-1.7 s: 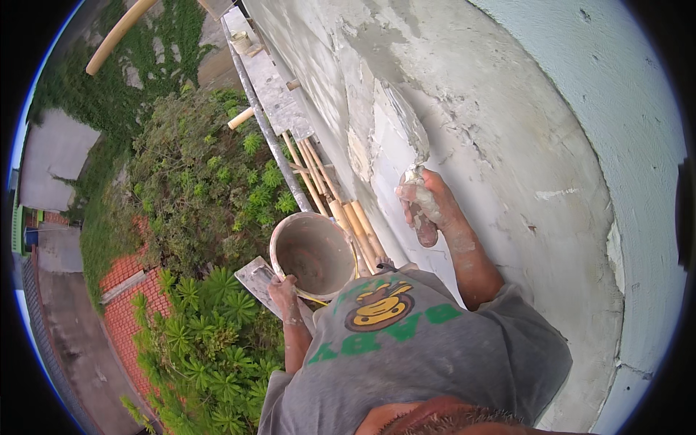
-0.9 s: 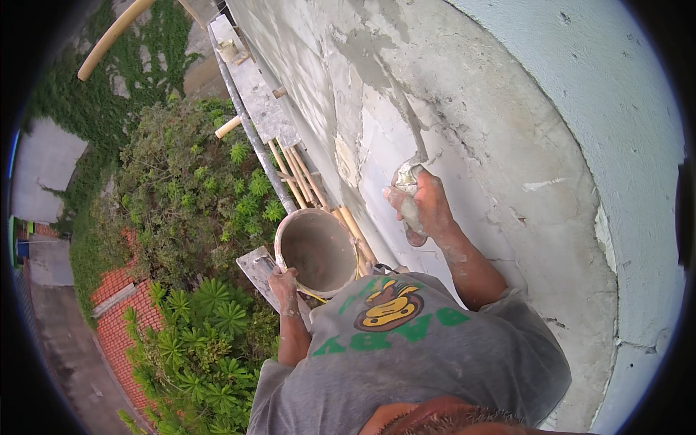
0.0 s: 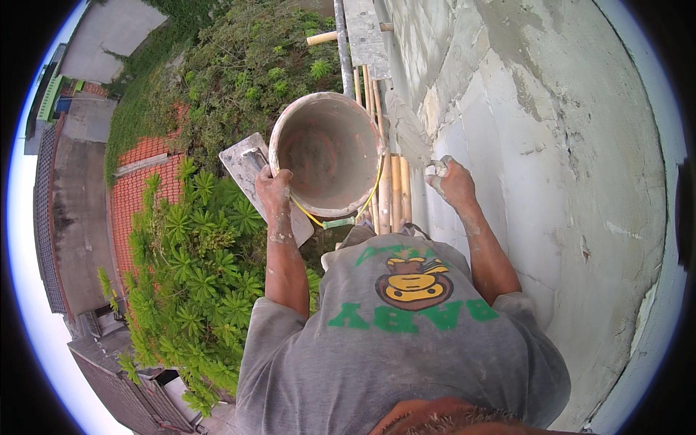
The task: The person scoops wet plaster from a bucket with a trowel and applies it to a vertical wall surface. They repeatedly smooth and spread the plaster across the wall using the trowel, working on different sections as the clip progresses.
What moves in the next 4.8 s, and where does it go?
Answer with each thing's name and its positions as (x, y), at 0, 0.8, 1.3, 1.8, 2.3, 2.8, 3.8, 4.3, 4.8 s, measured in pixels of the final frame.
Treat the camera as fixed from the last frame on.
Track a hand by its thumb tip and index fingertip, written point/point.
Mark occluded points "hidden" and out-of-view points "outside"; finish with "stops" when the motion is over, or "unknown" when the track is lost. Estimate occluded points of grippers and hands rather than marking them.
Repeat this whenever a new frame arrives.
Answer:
plaster-coated bucket with yellow handle: (327, 156) (347, 177) (365, 185) (351, 143) (337, 139) (319, 128) (309, 118) (312, 132) (302, 123)
pointed trowel with wooden handle: (413, 141) (409, 118) (355, 105) (403, 87) (417, 114) (380, 154) (393, 137) (404, 162) (416, 131)
rectangular plastering float: (256, 179) (267, 164) (293, 152) (273, 203) (251, 157) (229, 149) (212, 143) (215, 148) (206, 156)
left hand: (286, 174)/(284, 168) (294, 180)/(295, 169) (322, 169)/(316, 164) (302, 191)/(299, 190) (286, 160)/(283, 154) (273, 145)/(271, 140) (254, 126)/(250, 126) (264, 141)/(257, 134) (250, 143)/(242, 135)
right hand: (430, 176)/(439, 163) (414, 133)/(409, 122) (386, 133)/(390, 120) (404, 111)/(410, 101) (418, 136)/(427, 128) (404, 192)/(407, 174) (408, 175)/(418, 164) (426, 194)/(430, 177) (427, 184)/(417, 177)

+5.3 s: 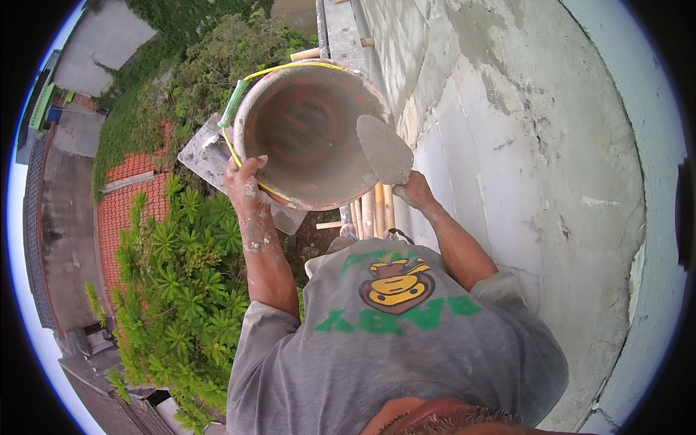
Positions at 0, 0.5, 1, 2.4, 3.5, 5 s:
plaster-coated bucket with yellow handle: (312, 135) (297, 136) (283, 146) (302, 147) (296, 126) (329, 135)
pointed trowel with wooden handle: (388, 156) (417, 169) (364, 151) (357, 165) (355, 115) (302, 163)
rectangular plastering float: (217, 160) (201, 154) (200, 149) (221, 137) (203, 134) (226, 101)
left hand: (258, 157)/(250, 145) (245, 154)/(239, 150) (239, 146)/(232, 139) (261, 129)/(258, 123) (247, 130)/(243, 128) (277, 126)/(259, 133)
right hand: (394, 190)/(394, 179) (427, 203)/(434, 194) (409, 169)/(408, 160) (402, 184)/(403, 175) (407, 146)/(411, 133) (341, 205)/(347, 202)

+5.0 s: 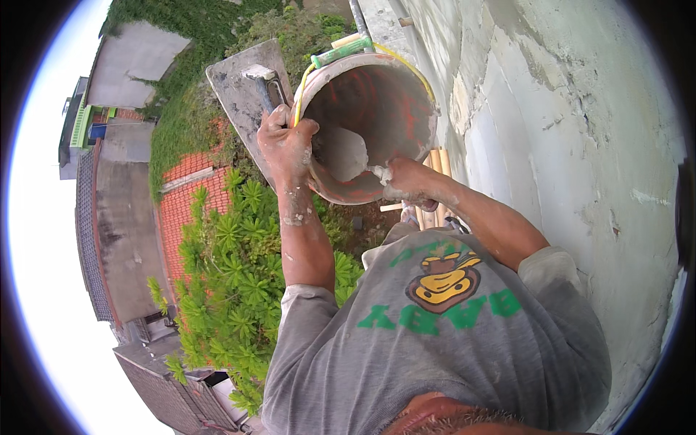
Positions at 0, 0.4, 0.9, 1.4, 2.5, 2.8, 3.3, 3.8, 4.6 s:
plaster-coated bucket with yellow handle: (365, 127) (385, 124) (390, 153) (390, 157) (378, 184) (386, 184) (385, 184) (381, 176) (379, 183)
pointed trowel with wooden handle: (347, 156) (386, 135) (526, 123) (546, 84) (502, 68) (513, 61) (557, 97) (541, 85) (529, 53)
rectangular plastering float: (254, 109) (287, 127) (311, 151) (313, 151) (303, 181) (312, 180) (311, 178) (306, 178) (310, 182)
left hand: (311, 125)/(294, 134) (326, 120)/(318, 115) (348, 149)/(343, 144) (350, 153)/(347, 150) (340, 182)/(336, 183) (348, 182)/(345, 182) (345, 184)/(342, 184) (342, 177)/(339, 176) (345, 183)/(340, 187)
right hand: (389, 194)/(396, 191) (424, 192)/(424, 186) (507, 193)/(501, 195) (546, 136)/(525, 132) (482, 115)/(482, 112) (491, 102)/(489, 104) (512, 147)/(514, 145) (506, 127)/(509, 128) (511, 91)/(509, 95)

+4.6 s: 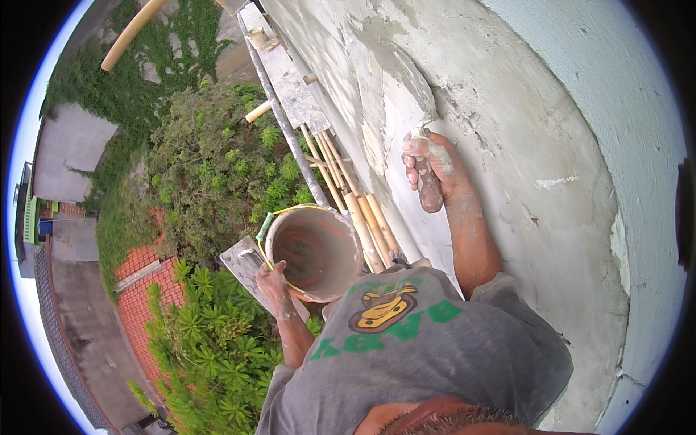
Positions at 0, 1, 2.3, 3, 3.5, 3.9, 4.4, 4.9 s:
plaster-coated bucket with yellow handle: (313, 253) (314, 237) (316, 231) (318, 240) stops
pointed trowel with wooden handle: (419, 96) (344, 223) (314, 218) (327, 254) (306, 225) (321, 246) (315, 246) (329, 217)
rectangular plastering float: (250, 269) (247, 260) (242, 254) stops
right hand: (407, 141)/(407, 144) (390, 236)/(395, 217) (347, 219)/(347, 207) (355, 243)/(351, 236) (343, 229)/(342, 218) (357, 237)/(353, 226) (350, 241)/(346, 234) (364, 225)/(366, 213)

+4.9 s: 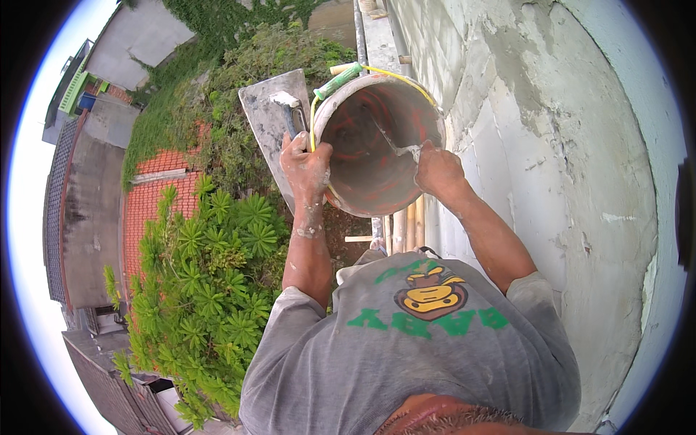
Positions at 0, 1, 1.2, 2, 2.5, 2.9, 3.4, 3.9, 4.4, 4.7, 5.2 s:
plaster-coated bucket with yellow handle: (376, 144) (375, 141) (377, 141) (367, 148) (374, 163) (368, 153) (339, 162) (352, 199) (351, 203) (355, 204) (358, 203)
pointed trowel with wooden handle: (389, 141) (398, 136) (388, 137) (373, 170) (358, 181) (350, 168) (405, 146) (482, 101) (513, 67) (538, 43) (554, 43)
rectangular plastering float: (276, 125) (277, 125) (277, 124) (273, 131) (280, 128) (270, 129) (264, 186) (283, 211) (284, 215) (286, 212) (288, 206)
left hand: (322, 145)/(317, 152) (321, 146)/(316, 150) (329, 149)/(322, 154) (323, 150)/(314, 159) (324, 156)/(313, 162) (318, 156)/(311, 160) (293, 183)/(288, 175) (312, 209)/(309, 202) (313, 214)/(310, 211) (318, 212)/(313, 213) (321, 209)/(317, 210)
right hand: (424, 166)/(431, 154) (425, 169)/(439, 156) (425, 168)/(429, 159) (412, 176)/(411, 168) (411, 192)/(410, 184) (390, 201)/(397, 193) (432, 204)/(427, 196) (463, 154)/(466, 149) (490, 114)/(493, 114) (519, 82)/(514, 85) (535, 82)/(529, 86)

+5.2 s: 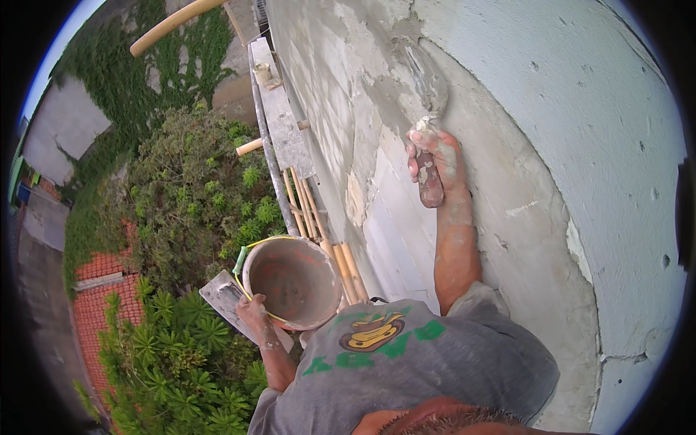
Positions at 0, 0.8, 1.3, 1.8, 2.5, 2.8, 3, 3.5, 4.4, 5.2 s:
plaster-coated bucket with yellow handle: (291, 283) (288, 289) (293, 289) (294, 287) (295, 283) (295, 281) (291, 280) (299, 260) (283, 261) (295, 278)
pointed trowel with wooden handle: (428, 87) (393, 85) (441, 75) (424, 81) (413, 69) (464, 91) (472, 116) (353, 199) (302, 239) (299, 292)
rectangular plastering float: (231, 302) (228, 307) (231, 308) (232, 305) (231, 302) (231, 301) (231, 305) (241, 287) (220, 291) (223, 289)
right hand: (416, 132)/(412, 136) (370, 128)/(379, 132) (403, 130)/(407, 136) (405, 135)/(406, 138) (384, 122)/(392, 124) (414, 147)/(418, 149) (409, 168)/(417, 164) (367, 237)/(377, 221) (346, 234)/(344, 223) (327, 287)/(331, 283)

